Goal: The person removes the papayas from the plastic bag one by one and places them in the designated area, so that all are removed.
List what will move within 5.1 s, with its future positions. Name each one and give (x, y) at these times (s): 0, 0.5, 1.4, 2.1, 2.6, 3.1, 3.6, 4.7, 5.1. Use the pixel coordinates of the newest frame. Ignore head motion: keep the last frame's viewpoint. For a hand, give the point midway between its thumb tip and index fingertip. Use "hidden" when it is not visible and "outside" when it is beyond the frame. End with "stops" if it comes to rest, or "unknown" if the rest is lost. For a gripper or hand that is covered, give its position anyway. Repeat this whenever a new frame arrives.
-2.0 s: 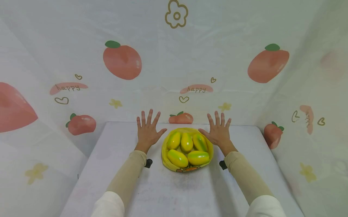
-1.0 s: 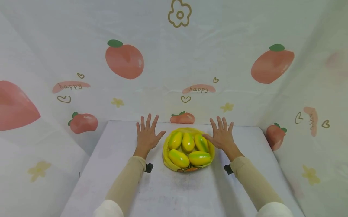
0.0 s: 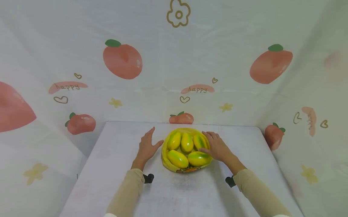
yellow-green papaya: (198, 159) (198, 159) (197, 159) (197, 158) (196, 157) (194, 153) (199, 142) (214, 132) (217, 131)
left hand: (157, 135) (160, 142) (164, 150) stops
right hand: (199, 142) (195, 150) (193, 159) (194, 159) (194, 157) (192, 152) (198, 143) (214, 132) (217, 131)

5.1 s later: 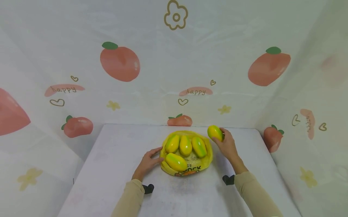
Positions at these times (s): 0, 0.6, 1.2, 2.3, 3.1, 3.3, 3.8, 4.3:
right hand: (216, 133) (219, 133) (220, 134) (219, 136) (217, 133) (215, 132) (208, 135) (201, 139)

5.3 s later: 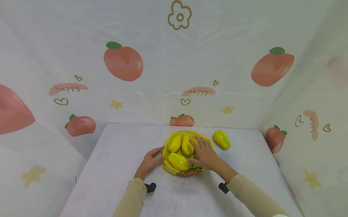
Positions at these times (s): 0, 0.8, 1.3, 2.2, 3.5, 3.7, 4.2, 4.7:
yellow-green papaya: (178, 162) (178, 162) (177, 162) (177, 162) (185, 147) (189, 145) (197, 139) (208, 136)
right hand: (187, 151) (179, 160) (177, 161) (177, 163) (186, 148) (189, 145) (197, 139) (209, 137)

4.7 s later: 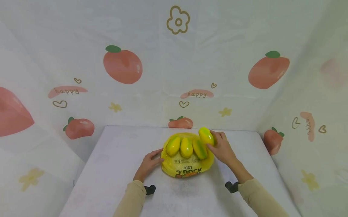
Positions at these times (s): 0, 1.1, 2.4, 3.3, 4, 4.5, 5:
yellow-green papaya: (207, 137) (225, 134) (234, 141) (234, 143) stops
right hand: (208, 138) (227, 135) (237, 142) (235, 143) (234, 140) (224, 140) (213, 142)

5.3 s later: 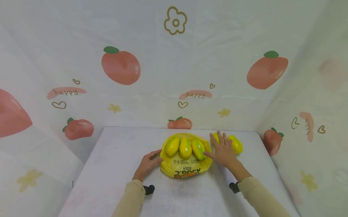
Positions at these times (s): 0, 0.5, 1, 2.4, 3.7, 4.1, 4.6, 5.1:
yellow papaya with green stripe: (199, 149) (199, 149) (199, 149) (199, 150) (199, 145) (203, 143) (212, 143) (219, 146)
right hand: (207, 144) (197, 150) (189, 152) (194, 152) (196, 147) (200, 145) (209, 145) (218, 148)

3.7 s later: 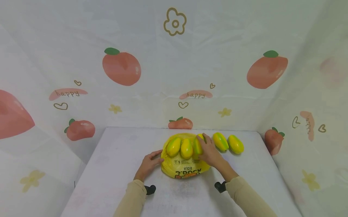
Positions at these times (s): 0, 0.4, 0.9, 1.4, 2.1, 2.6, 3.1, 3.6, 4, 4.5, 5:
yellow papaya with green stripe: (200, 145) (203, 143) (212, 143) (219, 146) (222, 156) (223, 162) (221, 162) (220, 161) stops
right hand: (196, 147) (200, 145) (209, 145) (219, 148) (222, 158) (222, 164) (221, 164) (221, 162) (220, 161) (213, 156) (201, 154)

